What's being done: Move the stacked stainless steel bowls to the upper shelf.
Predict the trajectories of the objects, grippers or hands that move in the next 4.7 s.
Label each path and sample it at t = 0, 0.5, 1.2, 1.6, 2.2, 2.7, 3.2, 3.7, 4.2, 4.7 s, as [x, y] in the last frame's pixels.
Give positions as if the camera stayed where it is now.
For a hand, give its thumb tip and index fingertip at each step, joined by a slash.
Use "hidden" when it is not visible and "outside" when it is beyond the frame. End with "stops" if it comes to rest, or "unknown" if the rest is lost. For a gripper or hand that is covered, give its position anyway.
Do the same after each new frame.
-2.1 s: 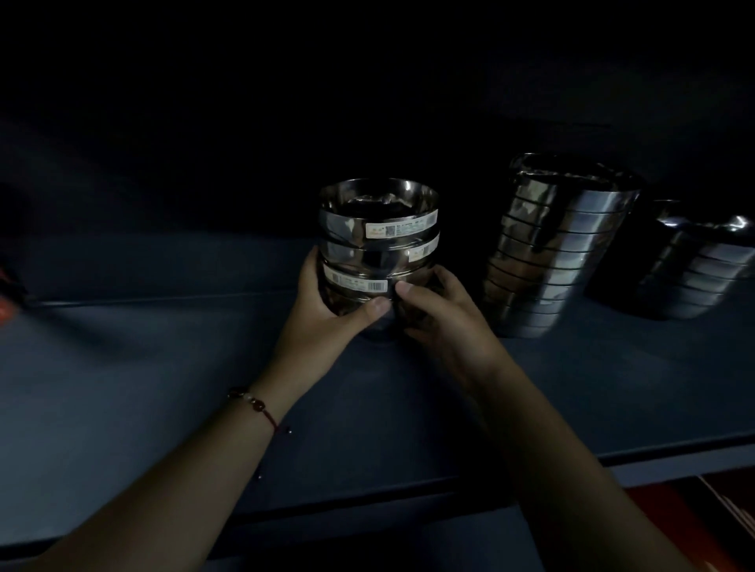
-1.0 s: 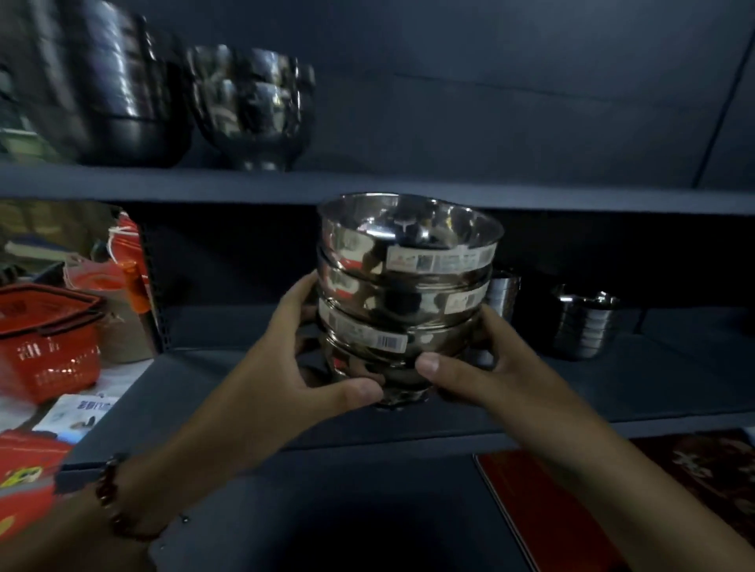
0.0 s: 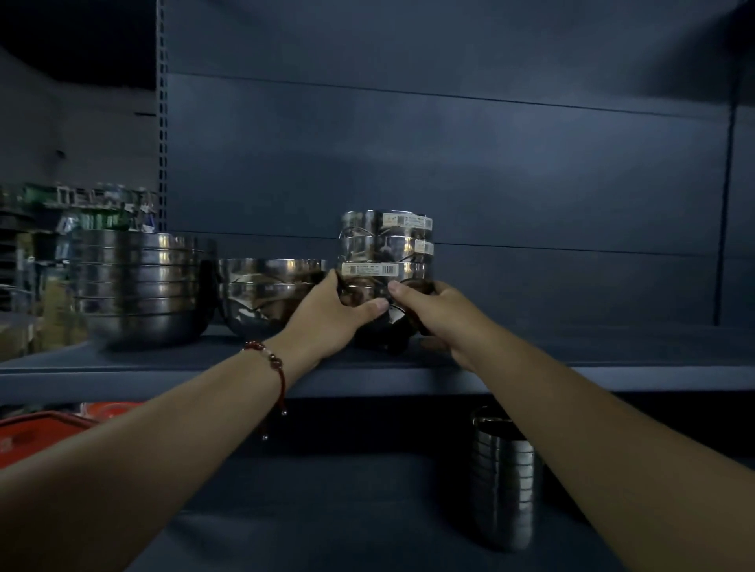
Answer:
tall stack of steel bowls: [507, 481] [507, 481] [507, 481] [507, 481] [507, 467] [529, 507] outside [698, 507] [564, 239] [502, 267]
left hand: [386, 300]/[369, 285] [394, 397]/[381, 347] outside/[505, 556] [513, 571]/[483, 513] [519, 516]/[470, 458] outside/[493, 495] outside outside/[619, 458] [606, 313]/[562, 225] [537, 310]/[488, 265]
right hand: [387, 280]/[398, 287] [422, 391]/[426, 320] outside/[554, 568] [544, 564]/[552, 526] [518, 510]/[519, 501] [544, 571]/[547, 531] outside outside [631, 258]/[616, 272] [535, 271]/[534, 290]

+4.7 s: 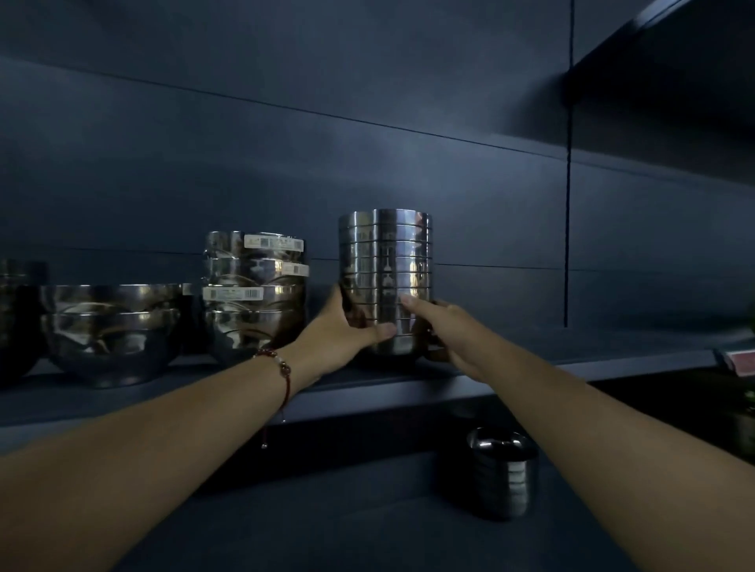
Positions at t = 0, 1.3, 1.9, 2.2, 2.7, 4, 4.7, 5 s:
short stack of four steel bowls: [503, 472] [503, 472] [500, 465] [500, 472] [508, 528] [509, 305] [486, 310] [495, 312]
left hand: [398, 329]/[361, 285] outside/[515, 521] [515, 498]/[477, 454] [514, 510]/[482, 467] outside/[491, 508] [536, 326]/[511, 290] [516, 327]/[496, 314] [481, 362]/[459, 297]
right hand: [395, 292]/[401, 308] outside/[557, 524] [519, 467]/[519, 463] [520, 484]/[522, 477] [534, 571]/[553, 519] [547, 300]/[552, 301] [521, 312]/[527, 315] [503, 362]/[505, 297]

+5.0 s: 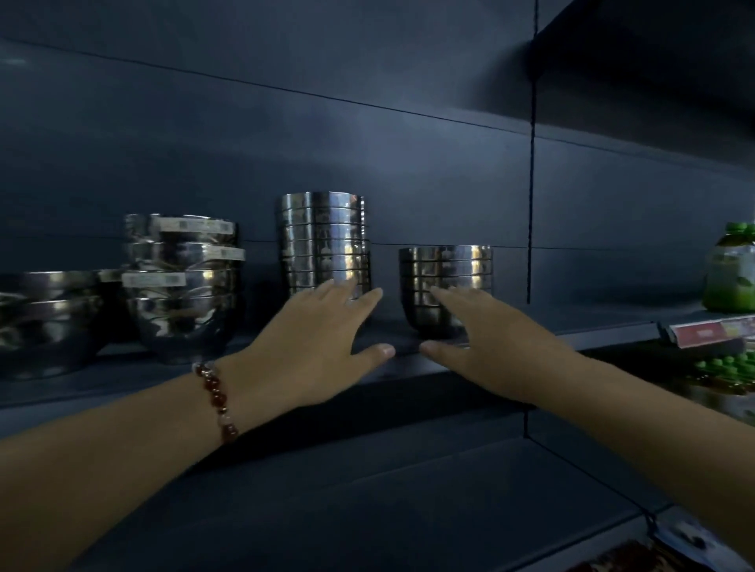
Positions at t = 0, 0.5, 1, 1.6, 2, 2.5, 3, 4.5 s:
tall stack of steel bowls: [324, 254] [324, 254] [324, 254] [324, 254] [324, 254] [324, 254] [324, 254] [287, 269]
stack of two shiny steel bowls: [47, 322] [47, 322] outside [75, 303] [36, 301] [91, 306] [88, 300] [88, 300]
left hand: [395, 345]/[382, 279] outside outside outside [16, 315]/outside [108, 290]/[83, 261] [112, 290]/[77, 242] [243, 273]/[219, 199]
right hand: [418, 344]/[429, 278] [101, 374]/[135, 277] outside [53, 321]/[85, 265] [5, 255]/[58, 157] [159, 306]/[242, 238] [160, 304]/[233, 239] [277, 282]/[331, 234]

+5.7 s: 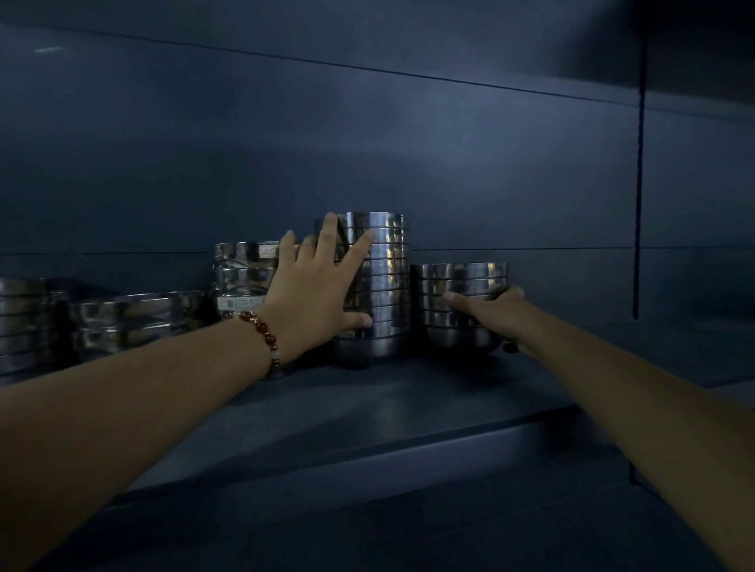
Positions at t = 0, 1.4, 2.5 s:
left hand: [376, 316]/[368, 221] [5, 311]/outside [150, 332]/[129, 251]
right hand: [445, 291]/[499, 291] [347, 290]/[398, 277] [298, 310]/[319, 242]

